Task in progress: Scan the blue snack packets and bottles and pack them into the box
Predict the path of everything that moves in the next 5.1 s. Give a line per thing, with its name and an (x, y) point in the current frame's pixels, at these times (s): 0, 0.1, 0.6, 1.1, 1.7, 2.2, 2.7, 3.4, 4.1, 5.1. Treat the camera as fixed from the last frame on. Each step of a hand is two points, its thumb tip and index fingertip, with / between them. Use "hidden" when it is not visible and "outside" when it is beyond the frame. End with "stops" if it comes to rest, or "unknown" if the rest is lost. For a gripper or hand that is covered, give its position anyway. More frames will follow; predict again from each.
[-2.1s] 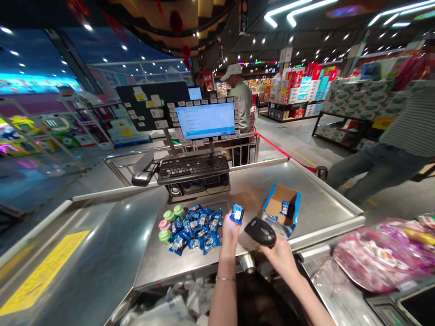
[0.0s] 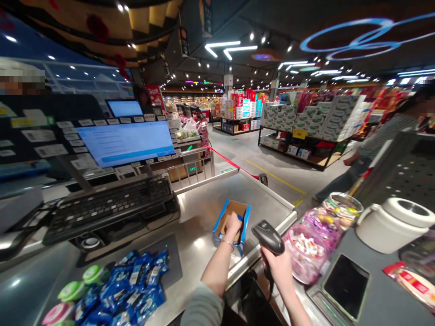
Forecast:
black handheld barcode scanner: (268, 237) (266, 237) (227, 268) (213, 274) (216, 274) (234, 251) (265, 241) (250, 246) (225, 262) (223, 264)
blue snack packet: (239, 218) (240, 214) (189, 249) (175, 260) (115, 283) hidden hidden hidden hidden hidden
blue snack packet: hidden hidden hidden hidden hidden hidden hidden (228, 229) (208, 245) (159, 282)
left hand: (244, 217)/(238, 216) (243, 216)/(238, 213) (187, 243)/(187, 243) (171, 256)/(170, 255) (126, 277)/(115, 277) (185, 253)/(186, 245) unknown
right hand: (262, 242)/(265, 254) (259, 243)/(262, 254) (225, 278)/(224, 269) (213, 289)/(212, 281) (213, 289)/(215, 278) (229, 265)/(233, 260) (260, 250)/(261, 249) (248, 255)/(248, 251) (229, 275)/(228, 265) (221, 277)/(224, 266)

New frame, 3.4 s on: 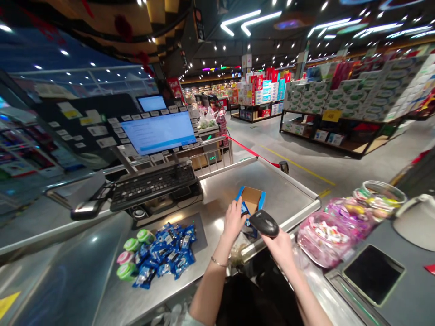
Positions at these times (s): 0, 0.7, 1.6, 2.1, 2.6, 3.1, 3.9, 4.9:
black handheld barcode scanner: (264, 224) (241, 235) (238, 237) (274, 220) (271, 220) (256, 229) (245, 237) (217, 233)
blue snack packet: (244, 208) (226, 220) (189, 245) hidden hidden hidden hidden hidden
blue snack packet: hidden hidden hidden hidden hidden (230, 218) (222, 224) (196, 247)
left hand: (245, 214)/(242, 198) (228, 223)/(221, 208) (202, 252)/(199, 242) (255, 210)/(254, 207) (254, 215)/(253, 208) (228, 217)/(230, 206) (217, 220)/(229, 212) (205, 244)/(200, 237)
right hand: (263, 230)/(263, 228) (245, 245)/(244, 237) (238, 245)/(241, 238) (267, 228)/(269, 231) (267, 226)/(267, 233) (255, 236)/(255, 233) (247, 245)/(247, 237) (218, 236)/(222, 235)

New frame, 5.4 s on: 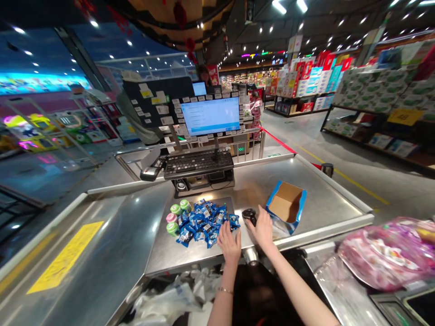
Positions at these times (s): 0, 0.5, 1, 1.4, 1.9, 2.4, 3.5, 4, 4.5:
bunch of blue snack packets: (217, 224) (217, 224) (217, 224) (216, 226) (216, 226) (217, 224) (218, 217) (222, 218) (246, 199)
left hand: (238, 232)/(230, 221) (245, 250)/(232, 239) (237, 241)/(220, 229) (221, 237)/(212, 215) (220, 221)/(212, 209) (218, 221)/(212, 208) (223, 234)/(220, 219) (223, 227)/(215, 215) (249, 207)/(246, 195)
right hand: (250, 218)/(256, 209) (242, 236)/(243, 238) (241, 224)/(237, 212) (221, 244)/(216, 213) (219, 237)/(218, 213) (219, 233)/(219, 208) (221, 224)/(220, 210) (222, 218)/(223, 209) (248, 200)/(251, 190)

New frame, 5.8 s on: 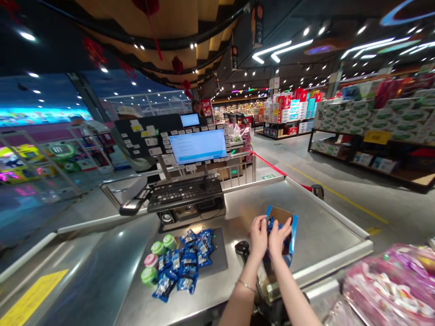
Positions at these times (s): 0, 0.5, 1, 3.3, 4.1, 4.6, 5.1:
bunch of blue snack packets: (273, 228) (275, 240) (275, 240) hidden hidden hidden hidden
bunch of blue snack packets: (194, 254) (194, 254) (195, 258) (258, 222) (277, 226) (284, 224) (281, 221)
left hand: (264, 220)/(268, 217) (209, 251)/(209, 244) (210, 271)/(198, 256) (244, 220)/(248, 215) (271, 216)/(273, 211) (282, 226)/(280, 214) (287, 229)/(288, 227)
right hand: (277, 220)/(290, 217) (223, 236)/(232, 224) (197, 253)/(201, 234) (268, 219)/(268, 217) (285, 208)/(284, 204) (296, 211)/(289, 208) (293, 216)/(292, 212)

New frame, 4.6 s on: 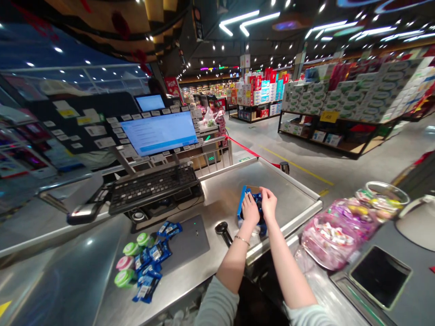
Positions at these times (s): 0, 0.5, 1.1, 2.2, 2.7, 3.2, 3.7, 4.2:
bunch of blue snack packets: (256, 204) (254, 201) (252, 215) (252, 215) (252, 215) (252, 215) (252, 215) hidden
bunch of blue snack packets: (150, 269) (150, 269) (150, 269) (156, 265) (163, 262) (163, 262) (164, 257) (236, 196)
left hand: (255, 206)/(252, 195) (259, 207)/(259, 206) (191, 232)/(190, 224) (161, 276)/(148, 264) (167, 273)/(155, 259) (164, 274)/(155, 262) (162, 267)/(153, 255) (234, 206)/(230, 191)
right hand: (265, 191)/(259, 189) (263, 196)/(262, 192) (210, 218)/(207, 213) (159, 274)/(160, 254) (165, 271)/(169, 252) (154, 266)/(163, 254) (158, 258)/(164, 247) (233, 200)/(240, 193)

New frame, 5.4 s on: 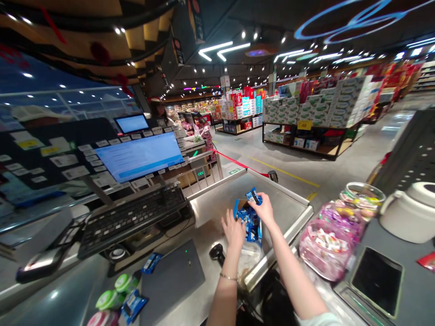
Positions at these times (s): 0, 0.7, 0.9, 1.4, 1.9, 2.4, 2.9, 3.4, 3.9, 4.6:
bunch of blue snack packets: (248, 216) (248, 222) (245, 226) (248, 228) (251, 229) (251, 229) hidden hidden hidden hidden
blue snack packet: (133, 306) (133, 306) (133, 306) (133, 306) (132, 316) (146, 307) (223, 229) (246, 208) hidden hidden
blue snack packet: (152, 263) (152, 263) (152, 263) (152, 263) (147, 278) (157, 277) (240, 208) hidden hidden hidden
left hand: (243, 222)/(241, 220) (238, 223)/(237, 215) (233, 227)/(234, 221) (209, 250)/(209, 244) (141, 319)/(133, 311) (145, 312)/(142, 304) (226, 231)/(221, 224) (249, 209)/(245, 199) (246, 209)/(249, 203) (233, 214)/(232, 204)
right hand: (250, 201)/(255, 196) (250, 203)/(249, 191) (247, 210)/(244, 202) (235, 221)/(232, 213) (159, 286)/(153, 276) (157, 283)/(150, 278) (236, 211)/(237, 203) (260, 203)/(256, 201) (257, 214)/(250, 206) (248, 212)/(245, 207)

